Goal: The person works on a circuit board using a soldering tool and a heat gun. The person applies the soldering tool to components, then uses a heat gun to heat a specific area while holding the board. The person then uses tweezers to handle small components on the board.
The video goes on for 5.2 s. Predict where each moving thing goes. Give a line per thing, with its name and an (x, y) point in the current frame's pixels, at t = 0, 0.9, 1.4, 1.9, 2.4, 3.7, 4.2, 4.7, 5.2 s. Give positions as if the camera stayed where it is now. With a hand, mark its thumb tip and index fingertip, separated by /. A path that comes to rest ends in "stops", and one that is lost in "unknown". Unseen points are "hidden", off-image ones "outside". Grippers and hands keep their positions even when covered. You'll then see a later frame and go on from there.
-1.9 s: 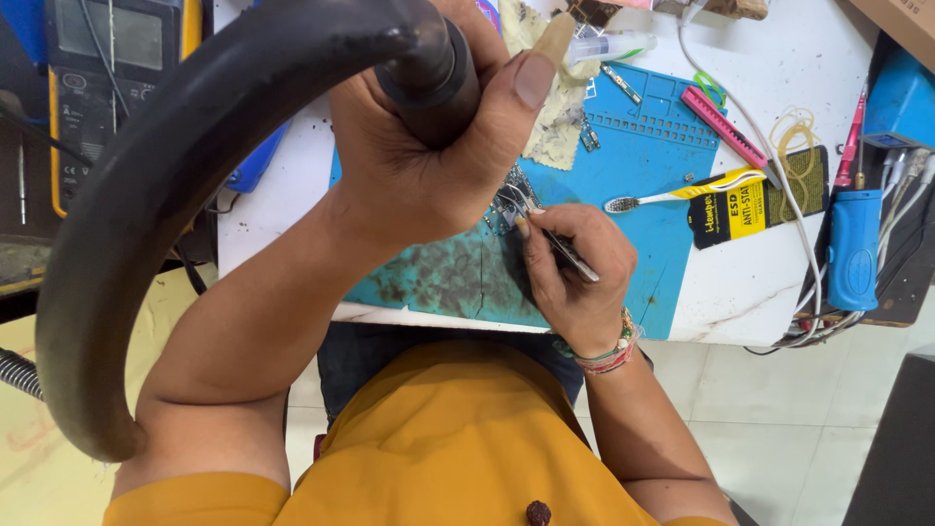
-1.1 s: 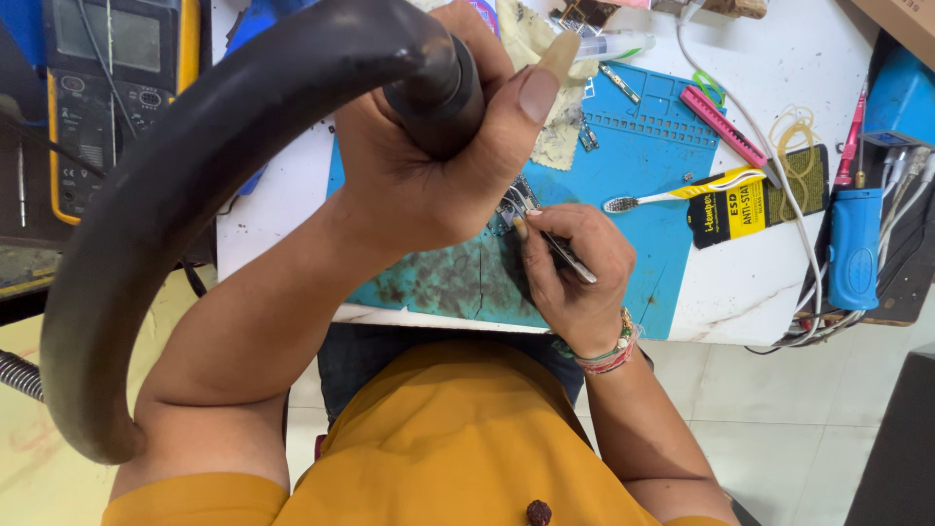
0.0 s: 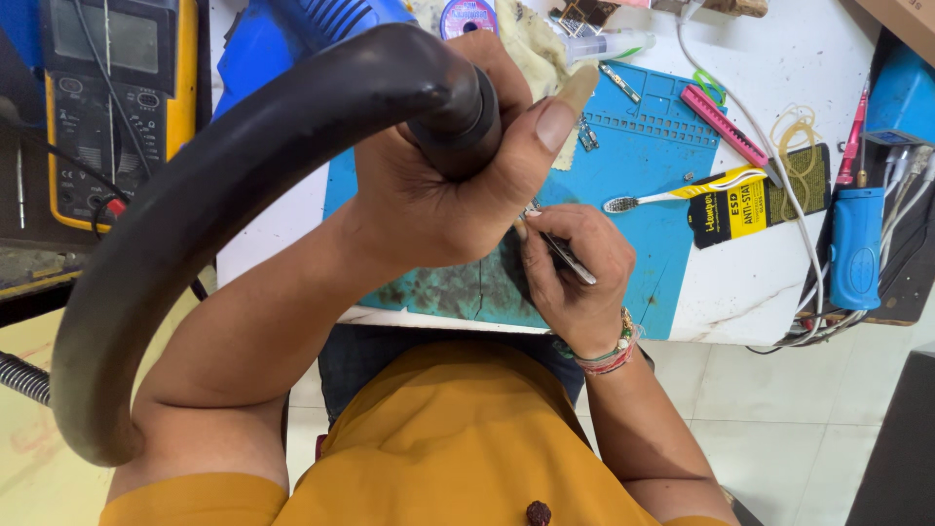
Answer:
metal tweezers: (560, 250) (560, 251) (559, 251) (560, 250) (561, 249) (585, 226) (588, 215) (585, 201) (583, 190)
left hand: (559, 115)/(519, 147) (547, 114)/(513, 145) (556, 120)/(515, 148) (555, 121)/(518, 148) (554, 122)/(516, 149) (549, 102)/(517, 130) (548, 97)/(515, 123) (539, 106)/(500, 134) (545, 117)/(508, 125)
right hand: (526, 224)/(535, 219) (526, 224)/(535, 218) (526, 225)/(535, 218) (526, 225)/(534, 217) (526, 224)/(537, 217) (560, 213)/(569, 214) (554, 208)/(560, 210) (546, 203)/(554, 199) (545, 200)/(549, 191)

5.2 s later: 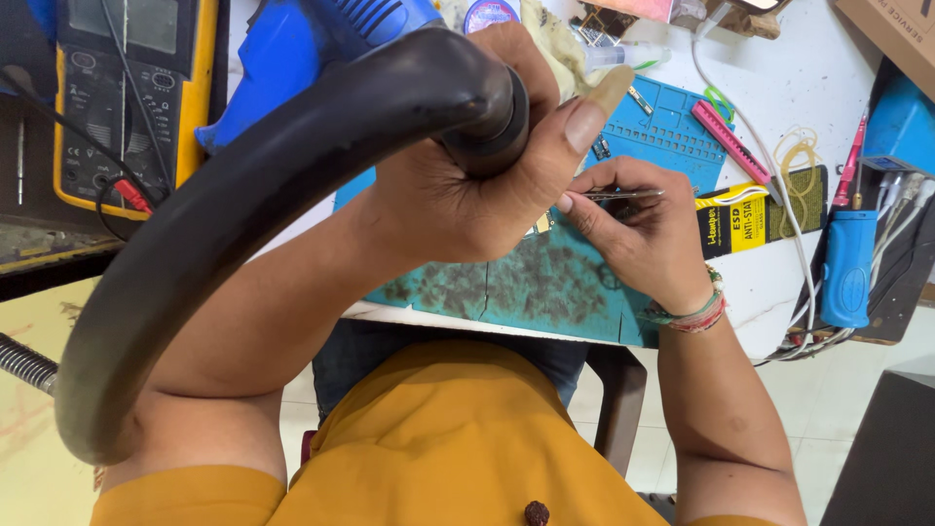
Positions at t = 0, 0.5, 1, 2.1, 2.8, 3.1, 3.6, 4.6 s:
black hot air gun with hose: (485, 126) (489, 130) (489, 133) (500, 149) (501, 148) (501, 151) (472, 142) (487, 143)
metal tweezers: (605, 196) (602, 188) (600, 186) (612, 178) (613, 179) (616, 180) (644, 164) (632, 163)
left hand: (587, 125)/(547, 132) (585, 127)/(546, 132) (592, 131)/(548, 145) (608, 146)/(546, 158) (607, 149)/(553, 161) (606, 149)/(548, 167) (584, 126)/(540, 155) (594, 131)/(546, 157)
right hand: (565, 203)/(568, 194) (565, 201)/(574, 192) (567, 199)/(575, 184) (563, 198)/(561, 164) (565, 200)/(563, 163) (567, 200)/(566, 171) (599, 172)/(608, 165) (591, 168)/(596, 164)

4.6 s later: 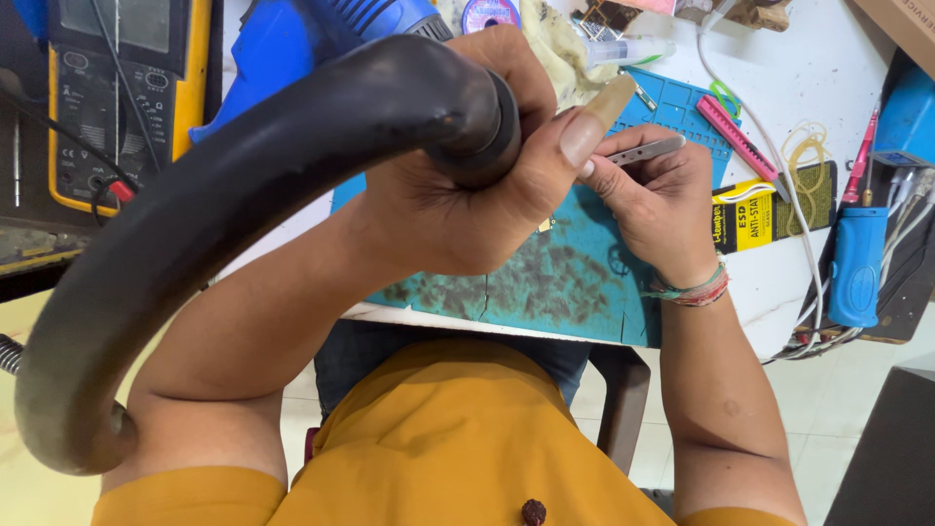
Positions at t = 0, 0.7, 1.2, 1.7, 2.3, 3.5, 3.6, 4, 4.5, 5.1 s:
black hot air gun with hose: (476, 134) (494, 152) (502, 159) (499, 158) (498, 157) (497, 157) (491, 156) (448, 142) (410, 133) (366, 119)
metal tweezers: (625, 156) (633, 153) (637, 149) (636, 150) (635, 150) (637, 149) (635, 151) (633, 151) (678, 134) (717, 141)
left hand: (581, 120)/(535, 148) (601, 146)/(537, 171) (599, 157)/(532, 183) (600, 153)/(535, 176) (601, 155)/(530, 183) (607, 153)/(538, 185) (599, 152)/(534, 184) (559, 135)/(513, 171) (535, 118)/(488, 159) (495, 102)/(469, 150)
right hand: (585, 163)/(590, 158) (583, 159)/(584, 152) (581, 161)/(584, 158) (582, 159)/(584, 154) (582, 159)/(583, 154) (585, 158)/(589, 154) (586, 158)/(593, 155) (590, 154)/(594, 152) (654, 121)/(654, 123) (684, 106)/(696, 126)

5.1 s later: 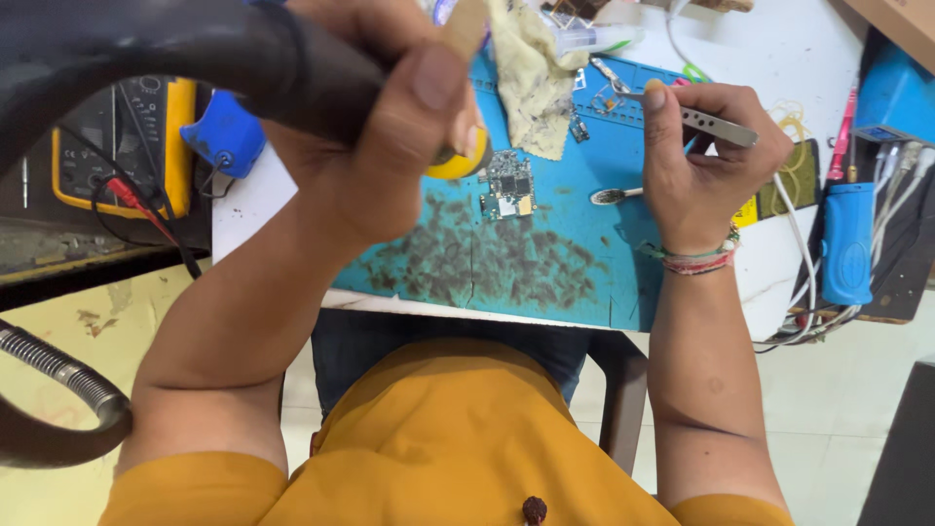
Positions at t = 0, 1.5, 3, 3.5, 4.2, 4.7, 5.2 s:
black hot air gun with hose: (321, 91) outside hidden hidden hidden hidden hidden
metal tweezers: (690, 117) (665, 139) (567, 179) (593, 161) (615, 163) (601, 147) (578, 161)
small circuit board: (507, 186) (507, 186) (507, 186) (507, 186) (507, 186) (484, 203) (476, 210)
left hand: (439, 66)/(427, 121) outside/(15, 148) unknown
right hand: (654, 85)/(668, 104) (626, 108)/(641, 118) (557, 177)/(537, 164) (564, 150)/(565, 141) (576, 128)/(565, 139) (579, 135)/(587, 122) (546, 170)/(547, 152)

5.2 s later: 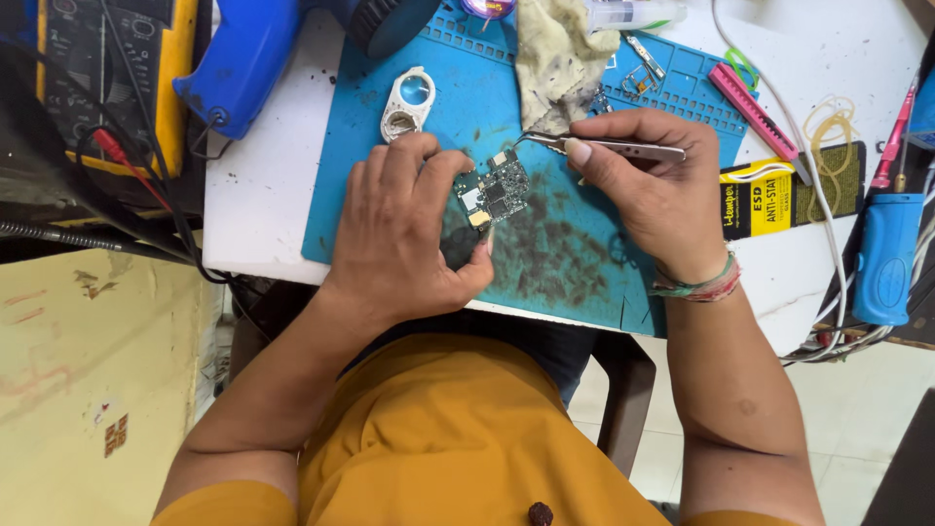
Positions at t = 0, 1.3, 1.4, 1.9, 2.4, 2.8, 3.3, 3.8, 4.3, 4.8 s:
metal tweezers: (609, 146) (589, 168) (588, 168) (590, 170) (587, 172) (587, 171) (600, 165) (658, 144) (588, 245) (560, 260)
small circuit board: (494, 190) (488, 186) (488, 186) (488, 188) (489, 189) (489, 191) (491, 192) (492, 204) (495, 210) (499, 209)
left hand: (479, 243)/(461, 161) (480, 240)/(459, 166) (480, 240)/(459, 166) (481, 241)/(459, 167) (482, 240)/(461, 167) (481, 242)/(460, 169) (482, 243)/(460, 168) (485, 249)/(459, 196) (487, 264)/(470, 207) (491, 266)/(476, 207)
right hand: (573, 153)/(576, 134) (555, 175)/(555, 161) (555, 175)/(555, 161) (556, 177)/(556, 163) (556, 180)/(555, 166) (555, 180)/(554, 166) (568, 170)/(571, 151) (622, 145)/(635, 121) (568, 236)/(582, 225) (534, 254)/(557, 246)

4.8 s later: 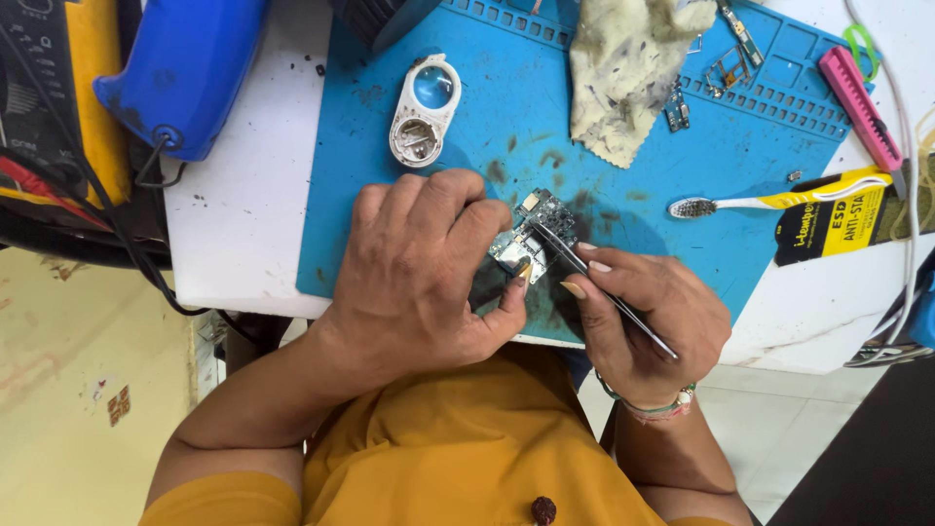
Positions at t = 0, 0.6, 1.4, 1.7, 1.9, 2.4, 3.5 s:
metal tweezers: (602, 286) (602, 290) (625, 276) (621, 284) (614, 287) (613, 285) (701, 286)
small circuit board: (533, 237) (536, 237) (538, 235) (541, 237) (540, 237) (539, 235) (544, 256)
left hand: (513, 286)/(500, 217) (516, 286)/(501, 215) (519, 286)/(504, 214) (522, 286)/(508, 213) (520, 284)/(508, 215) (519, 283)/(504, 216) (518, 272)/(528, 234)
right hand: (569, 273)/(600, 268) (574, 272)/(599, 272) (606, 262)/(630, 263) (591, 265)/(617, 264) (583, 265)/(610, 266) (583, 267)/(603, 267) (720, 270)/(702, 265)

